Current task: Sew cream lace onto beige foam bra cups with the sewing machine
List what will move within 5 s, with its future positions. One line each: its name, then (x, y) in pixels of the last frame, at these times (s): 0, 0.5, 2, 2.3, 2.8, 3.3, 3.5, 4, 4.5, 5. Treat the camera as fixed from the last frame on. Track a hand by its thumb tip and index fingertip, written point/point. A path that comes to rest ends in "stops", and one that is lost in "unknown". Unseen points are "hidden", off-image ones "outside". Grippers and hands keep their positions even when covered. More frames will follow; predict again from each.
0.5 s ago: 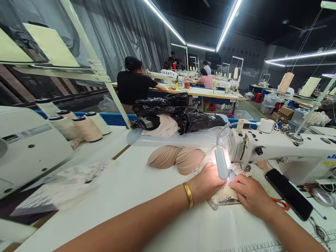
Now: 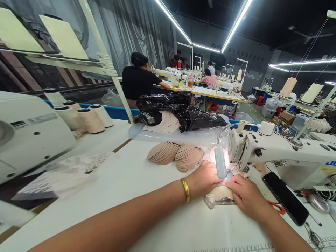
cream lace piece: (213, 190) (216, 190) (200, 236) (203, 228) (207, 215) (208, 207) (204, 203) (213, 228) (219, 222) (219, 222)
beige foam bra cup: (223, 191) (221, 191) (212, 248) (213, 240) (216, 224) (218, 219) (214, 217) (222, 193) stops
left hand: (222, 181)/(219, 184) (221, 177)/(218, 181) (201, 225)/(210, 214) (203, 219)/(211, 206) (207, 204)/(216, 198) (214, 204)/(218, 197) (211, 201)/(218, 198) (201, 211)/(202, 215) (200, 205)/(203, 208) (200, 206)/(203, 207)
right hand: (236, 190)/(225, 189) (236, 189)/(225, 188) (220, 241)/(227, 198) (223, 235)/(230, 197) (223, 222)/(233, 190) (223, 220)/(233, 188) (222, 243)/(233, 188) (232, 185)/(227, 194) (235, 187)/(224, 189) (235, 187)/(226, 188)

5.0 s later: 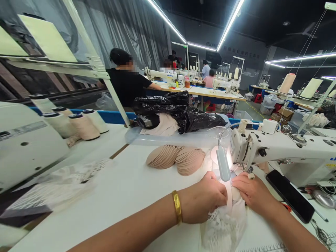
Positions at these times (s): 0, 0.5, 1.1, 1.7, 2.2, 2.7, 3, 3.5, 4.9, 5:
cream lace piece: (225, 224) (224, 215) (224, 210) (220, 221) outside (204, 250) outside outside outside outside
beige foam bra cup: (229, 194) (228, 189) (226, 186) (221, 189) (216, 207) (213, 217) (214, 245) (213, 248) outside outside
red-handled thread snips: (286, 207) (286, 207) (286, 207) (286, 207) (286, 207) (272, 203) outside outside (287, 213) (279, 230)
right hand: (239, 187)/(230, 189) (241, 188)/(232, 195) (245, 199)/(243, 208) (244, 205)/(240, 215) outside (273, 200)/(269, 201) (226, 243)/(231, 237) (241, 228)/(238, 220) (267, 206)/(267, 211) (257, 215)/(256, 216)

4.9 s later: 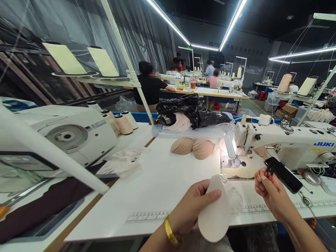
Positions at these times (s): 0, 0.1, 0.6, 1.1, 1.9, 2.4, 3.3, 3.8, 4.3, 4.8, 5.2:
cream lace piece: (235, 202) (236, 199) (238, 200) (237, 204) (235, 201) (223, 195) (228, 194) (230, 194) (223, 244) (190, 223) (215, 216)
beige foam bra cup: (214, 211) (218, 215) (223, 220) (228, 223) (225, 226) (227, 229) (227, 230) (224, 221) (245, 197) (221, 166) (203, 168)
red-handled thread snips: (268, 172) (262, 180) (254, 187) (241, 193) (265, 181) (234, 201) (233, 192) (252, 181) (257, 185) (263, 189) (263, 189)
left hand: (225, 194)/(226, 194) (227, 195)/(227, 194) (229, 193)/(224, 202) (230, 195)/(222, 204) (230, 200)/(226, 205) (231, 196)/(236, 203) (229, 196)/(229, 209) (228, 189)/(217, 205) (233, 242)/(209, 249) (205, 176)/(209, 185) (215, 202)/(212, 198)
right hand: (258, 174)/(260, 180) (252, 179)/(251, 182) (243, 184)/(244, 191) (241, 188)/(241, 192) (258, 172)/(258, 178) (232, 203)/(228, 189) (236, 200)/(224, 190) (250, 182)/(248, 170) (262, 174)/(259, 178) (226, 174)/(227, 165) (224, 172)/(227, 179)

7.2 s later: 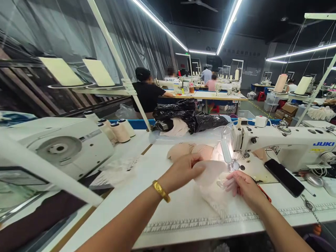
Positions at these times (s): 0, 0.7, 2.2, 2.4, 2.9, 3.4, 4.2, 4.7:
cream lace piece: (216, 196) (221, 178) (210, 160) (210, 158) (216, 153) (204, 159) (218, 193) (218, 187)
beige foam bra cup: (210, 172) (216, 167) (228, 177) (228, 177) (227, 177) (226, 174) (228, 208) (229, 198)
left hand: (203, 166)/(200, 170) (210, 171)/(210, 175) (224, 174)/(223, 178) (227, 170)/(227, 173) (227, 167)/(226, 171) (220, 167)/(225, 168) (226, 207)/(231, 187) (217, 181)/(222, 179)
right hand: (234, 172)/(228, 181) (229, 175)/(224, 178) (240, 178)/(230, 177) (240, 176)/(231, 176) (242, 177)/(232, 176) (237, 174)/(233, 175) (238, 190)/(234, 176) (233, 198)/(242, 178)

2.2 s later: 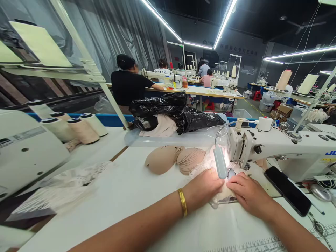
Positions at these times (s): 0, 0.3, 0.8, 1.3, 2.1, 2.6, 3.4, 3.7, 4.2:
cream lace piece: (202, 168) (202, 165) (209, 159) (195, 167) (210, 222) (210, 210) (226, 229) (229, 227) (230, 222)
beige foam bra cup: (223, 189) (223, 190) (222, 189) (221, 185) (223, 246) (225, 225) (224, 191) (228, 194) (230, 194)
left hand: (219, 185)/(217, 191) (222, 180)/(222, 185) (223, 177)/(221, 183) (214, 176)/(220, 178) outside/(228, 214) (209, 208)/(216, 200) (209, 221)/(217, 229) (208, 212)/(217, 216) (211, 210)/(221, 212)
right hand: (237, 190)/(226, 189) (238, 188)/(226, 188) (240, 189)/(228, 187) (234, 187)/(229, 187) (237, 216)/(231, 191) (231, 226)/(241, 191) (235, 188)/(232, 198) (240, 189)/(229, 194) (240, 185)/(229, 187)

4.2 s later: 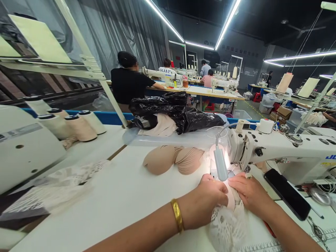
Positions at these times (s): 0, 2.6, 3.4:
cream lace piece: (228, 225) (222, 199) (231, 187)
beige foam bra cup: (229, 196) (221, 179) (224, 190)
left hand: (210, 212)/(220, 214) (213, 190)/(222, 189) (213, 199)/(213, 199)
right hand: (239, 187)/(228, 189) (244, 179)/(239, 181) (242, 187)/(239, 191)

